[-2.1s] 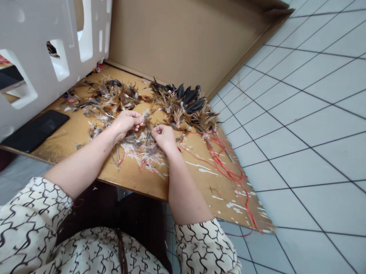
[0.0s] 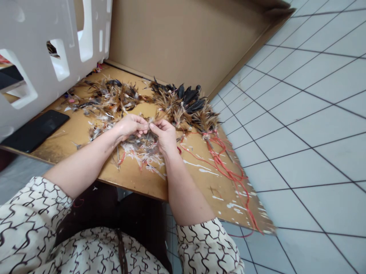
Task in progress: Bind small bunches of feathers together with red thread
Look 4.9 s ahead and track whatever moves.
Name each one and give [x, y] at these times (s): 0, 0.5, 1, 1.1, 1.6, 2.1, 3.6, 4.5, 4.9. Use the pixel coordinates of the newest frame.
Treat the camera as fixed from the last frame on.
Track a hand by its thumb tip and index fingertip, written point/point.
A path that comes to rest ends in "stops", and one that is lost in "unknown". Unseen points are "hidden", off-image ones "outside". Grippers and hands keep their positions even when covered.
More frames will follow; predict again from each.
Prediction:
small bunch of brown feathers: [151, 122] [143, 110] [144, 111] [144, 111] [144, 111] [150, 122] stops
left hand: [151, 128]/[148, 128] [143, 118]/[140, 119] [145, 118]/[141, 119] [146, 118]/[141, 119] [144, 119]/[142, 120] [147, 128]/[147, 126] [146, 126]/[146, 125] [150, 128]/[147, 126] [149, 131]/[146, 130]
right hand: [148, 124]/[154, 126] [162, 120]/[164, 123] [151, 136]/[146, 135] [151, 133]/[148, 135] [158, 123]/[158, 124] [157, 123]/[155, 125] [145, 124]/[151, 128] stops

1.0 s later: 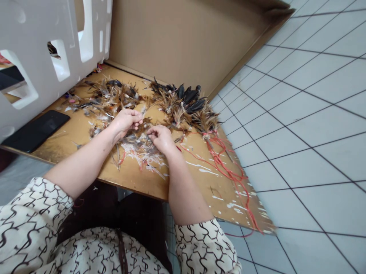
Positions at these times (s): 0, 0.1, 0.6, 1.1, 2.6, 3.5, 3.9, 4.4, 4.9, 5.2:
small bunch of brown feathers: [144, 111] [144, 111] [145, 112] [151, 122] [151, 122] [152, 122] [151, 123] [146, 114] stops
left hand: [145, 119]/[141, 119] [146, 119]/[141, 119] [144, 119]/[142, 120] [148, 129]/[147, 126] [146, 126]/[147, 126] [150, 128]/[148, 126] [150, 131]/[146, 130] [146, 121]/[142, 120] stops
right hand: [151, 136]/[146, 135] [151, 134]/[148, 135] [158, 124]/[158, 124] [157, 124]/[156, 125] [146, 124]/[151, 128] [146, 125]/[150, 127] [145, 126]/[151, 128] [150, 132]/[152, 133] [151, 137]/[151, 139] [153, 127]/[154, 130]

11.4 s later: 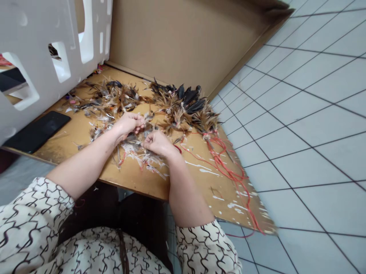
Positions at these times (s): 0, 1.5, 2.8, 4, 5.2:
right hand: [142, 145]/[147, 147] [150, 123]/[157, 125] [151, 126]/[152, 127] [158, 121]/[157, 125] [151, 134]/[150, 135]

